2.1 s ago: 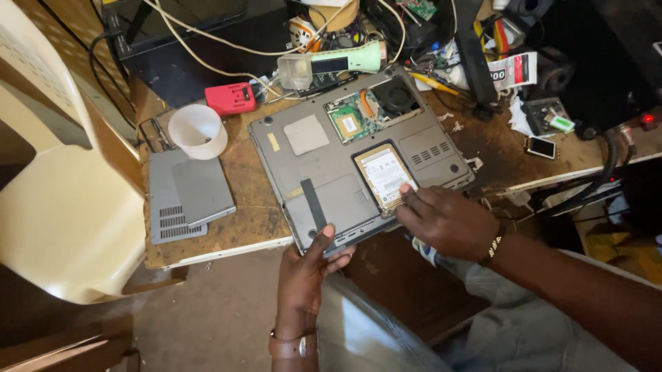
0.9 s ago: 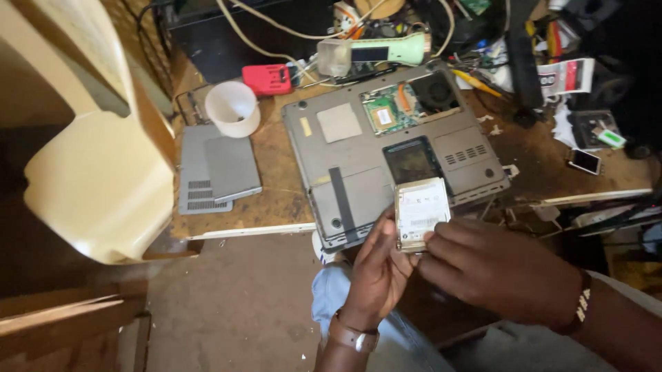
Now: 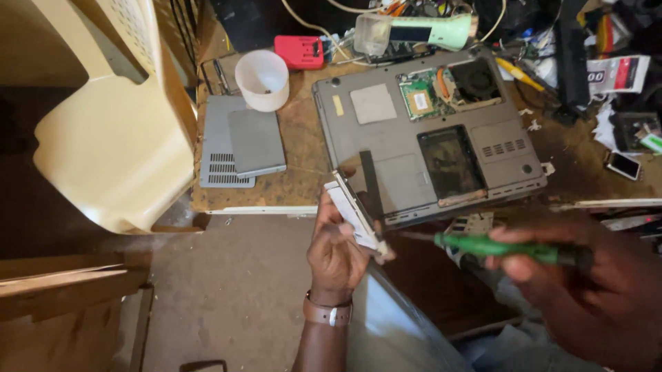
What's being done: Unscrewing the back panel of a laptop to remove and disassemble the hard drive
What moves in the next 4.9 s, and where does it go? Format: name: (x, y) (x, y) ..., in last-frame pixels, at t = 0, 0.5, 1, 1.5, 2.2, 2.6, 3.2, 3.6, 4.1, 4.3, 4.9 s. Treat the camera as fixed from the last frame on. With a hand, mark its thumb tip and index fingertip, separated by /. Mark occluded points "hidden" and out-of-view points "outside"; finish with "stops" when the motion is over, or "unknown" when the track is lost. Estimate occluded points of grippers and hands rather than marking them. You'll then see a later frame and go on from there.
hard drive with white label: (357, 214) (349, 216) (354, 217) (356, 203) (344, 203) (344, 203) (331, 202) (298, 197) (295, 197) (303, 193) (318, 190)
green screwdriver: (496, 247) (469, 274) (467, 275) (456, 228) (451, 200) (457, 203) (434, 197) (390, 170) (385, 170) (389, 167) (400, 160)
left hand: (355, 227)/(351, 178) (349, 216)/(338, 170) (355, 216)/(346, 170) (349, 202)/(334, 163) (337, 201)/(347, 175) (341, 227)/(345, 170) (313, 212)/(326, 169) (276, 212)/(289, 167) (272, 209)/(284, 168) (280, 209)/(290, 165) (296, 206)/(301, 163)
right hand: (514, 262)/(505, 231) (480, 292)/(467, 261) (477, 291)/(460, 264) (467, 214)/(449, 217) (449, 208)/(433, 191) (452, 210)/(436, 195) (426, 188)/(413, 183) (380, 177)/(376, 168) (377, 175)/(369, 166) (387, 158)/(371, 147) (393, 148)/(378, 138)

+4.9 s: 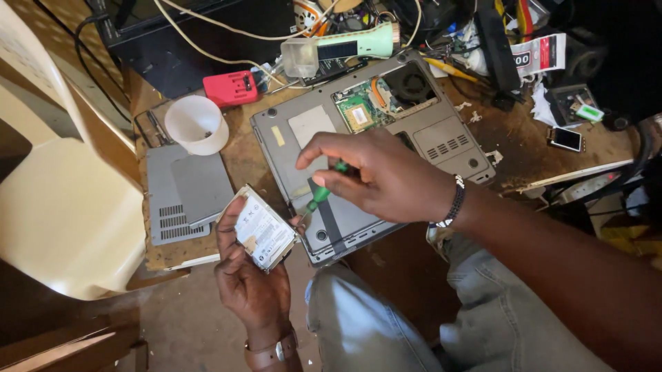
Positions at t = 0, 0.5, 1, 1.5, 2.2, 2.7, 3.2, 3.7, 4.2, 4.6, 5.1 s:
hard drive with white label: (261, 228) (253, 230) (248, 232) (244, 233) (243, 234) (249, 231) (256, 226) (229, 223) (256, 238) (301, 264) (266, 267)
green screwdriver: (326, 189) (323, 192) (314, 188) (313, 192) (304, 182) (277, 210) (278, 208) (331, 203) (308, 233) (319, 218) (341, 215)
small metal drive bracket: hidden hidden hidden hidden hidden hidden hidden hidden (293, 233) (289, 237) (249, 230)
left hand: (238, 251)/(239, 204) (236, 253)/(238, 206) (232, 253)/(232, 206) (229, 251)/(229, 208) (232, 241)/(232, 212) (238, 234)/(244, 208) (252, 238)/(252, 202) (229, 236)/(168, 212) (236, 243)/(211, 226) (279, 263)/(291, 221) (229, 240)/(245, 223)
right hand: (314, 180)/(301, 170) (307, 180)/(306, 184) (308, 206)/(296, 179) (305, 208)/(297, 186) (295, 188)/(286, 170) (286, 216)/(267, 198) (294, 212)/(270, 198) (306, 212)/(302, 189) (275, 258)/(273, 242) (293, 249)/(287, 238) (338, 218)/(335, 233)

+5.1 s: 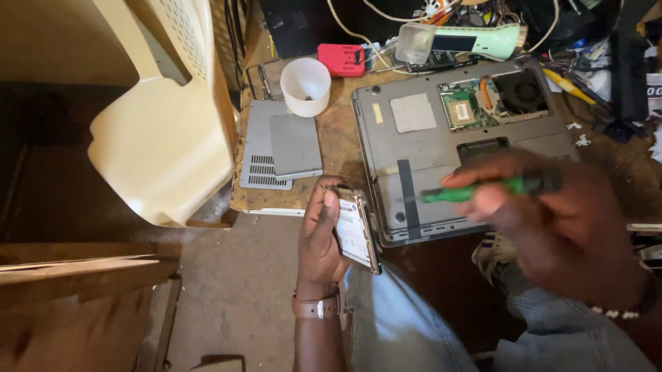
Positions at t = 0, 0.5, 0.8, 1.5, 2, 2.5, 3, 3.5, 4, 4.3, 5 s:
hard drive with white label: (355, 229) (356, 232) (355, 234) (345, 219) (342, 218) (338, 217) (338, 216) (338, 216) (336, 211) (336, 212) (351, 215)
green screwdriver: (478, 191) (453, 207) (452, 213) (427, 172) (420, 174) (411, 172) (414, 167) (415, 167) (407, 166) (405, 169) (391, 177)
small metal drive bracket: (348, 191) (348, 194) (347, 195) (342, 186) (336, 185) (331, 183) (331, 183) (331, 182) (327, 178) (322, 179) (343, 181)
left hand: (332, 195)/(343, 185) (331, 193)/(344, 188) (331, 194)/(343, 188) (324, 189)/(334, 189) (319, 188)/(328, 187) (314, 188)/(323, 187) (313, 187)/(323, 187) (313, 186)/(323, 187) (311, 185)/(322, 186) (311, 185)/(318, 188) (337, 186)/(346, 174)
right hand: (483, 192)/(459, 209) (448, 219)/(424, 198) (445, 223)/(420, 206) (424, 163)/(413, 152) (425, 155)/(411, 160) (419, 162)/(404, 154) (416, 166)/(407, 150) (415, 178)/(412, 164) (405, 173)/(400, 159) (404, 177)/(399, 162) (397, 183)/(384, 173)

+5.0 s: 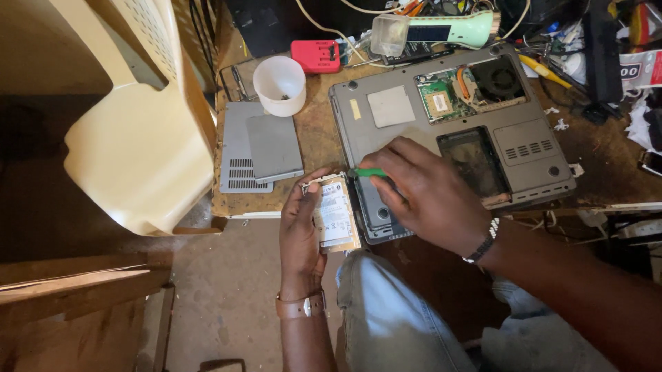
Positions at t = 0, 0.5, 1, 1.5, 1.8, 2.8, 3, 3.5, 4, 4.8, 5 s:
hard drive with white label: (334, 213) (336, 217) (332, 215) (371, 240) (391, 244) (390, 244) (390, 245) (389, 243) (388, 242) (395, 241) (394, 240)
green screwdriver: (369, 173) (367, 177) (384, 154) (418, 183) (442, 203) (459, 177) (465, 174) (435, 182) (450, 173) (444, 191) (443, 191)
small metal drive bracket: (324, 179) (332, 180) (326, 180) (380, 208) (393, 210) (410, 190) (423, 187) (404, 197) (402, 209) (398, 204) (399, 202)
left hand: (317, 185)/(326, 172) (319, 185)/(333, 171) (315, 185)/(328, 170) (359, 203)/(381, 188) (378, 208)/(393, 178) (384, 215)/(390, 174) (385, 217)/(393, 181) (379, 210)/(393, 189) (377, 204)/(391, 199) (388, 205)/(394, 198) (388, 207)/(393, 190)
right hand: (375, 178)/(362, 169) (375, 182)/(358, 173) (389, 163)/(379, 139) (449, 145)/(435, 156) (403, 223)/(397, 206) (418, 202)/(412, 183) (422, 200)/(412, 182) (400, 203)/(399, 197) (426, 184)/(396, 173) (404, 218)/(420, 221) (413, 215)/(418, 218)

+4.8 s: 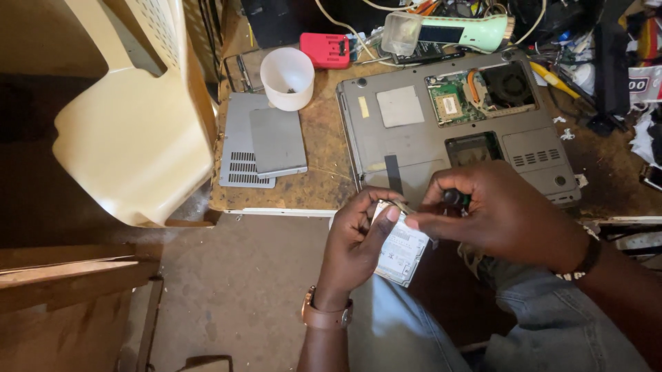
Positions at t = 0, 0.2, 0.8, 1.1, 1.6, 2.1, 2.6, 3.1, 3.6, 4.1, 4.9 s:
hard drive with white label: (399, 246) (399, 245) (405, 243) (411, 238) (404, 237) (401, 248) (393, 251) (380, 250) (381, 252) (381, 246) (377, 235)
green screwdriver: (453, 197) (452, 197) (459, 192) (464, 188) (457, 190) (455, 187) (433, 193) (442, 196) (450, 190) (445, 188) (447, 193)
small metal drive bracket: (404, 208) (406, 206) (411, 206) (421, 205) (417, 205) (410, 207) (394, 207) (384, 208) (386, 209) (380, 204) (375, 200)
left hand: (395, 209)/(400, 202) (395, 210)/(400, 194) (401, 223)/(397, 200) (415, 227)/(404, 203) (407, 223)/(401, 187) (392, 215)/(394, 182) (384, 210)/(391, 187) (358, 195)/(372, 204) (364, 201)/(381, 183) (375, 214)/(370, 183) (378, 208)/(356, 186)
right hand: (411, 223)/(426, 227) (419, 220)/(425, 223) (418, 203)/(416, 209) (426, 200)/(423, 206) (423, 200)/(417, 207) (414, 200)/(416, 212) (394, 203)/(401, 212) (410, 216)/(380, 203) (403, 213)/(391, 210) (400, 207)/(391, 205) (401, 216)/(399, 211)

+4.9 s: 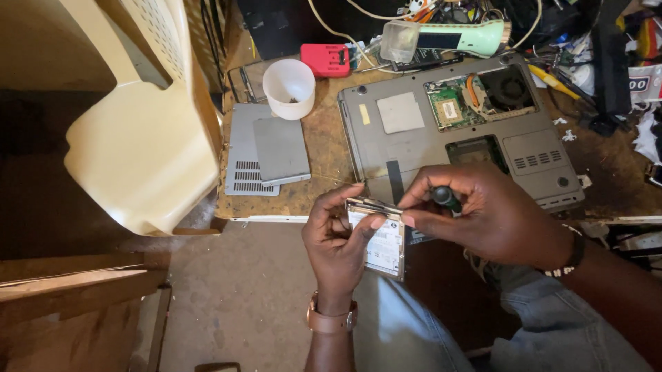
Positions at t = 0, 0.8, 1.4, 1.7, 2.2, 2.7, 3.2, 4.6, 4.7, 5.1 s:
hard drive with white label: (379, 241) (377, 243) (378, 252) (378, 253) (376, 257) (332, 255) (282, 243) (304, 232) (308, 235) (315, 238)
green screwdriver: (446, 198) (442, 202) (438, 202) (440, 201) (439, 207) (446, 175) (375, 141) (388, 132) (388, 141) (370, 154)
small metal drive bracket: (375, 207) (374, 209) (377, 209) (376, 212) (373, 214) (323, 210) (262, 205) (294, 195) (297, 196) (304, 198)
left hand: (379, 214)/(357, 193) (384, 219)/(362, 196) (374, 217)/(373, 196) (373, 219)/(373, 196) (372, 221)/(374, 200) (313, 220)/(324, 195) (250, 215)/(262, 192) (280, 198)/(293, 184) (283, 199)/(299, 184) (290, 200)/(308, 183)
right hand: (401, 222)/(399, 217) (399, 224)/(395, 219) (395, 223)/(382, 210) (397, 216)/(384, 215) (389, 220)/(379, 217) (419, 180)/(395, 173) (373, 152)/(368, 145) (401, 124)/(383, 128) (409, 132)/(389, 133) (387, 147)/(366, 141)

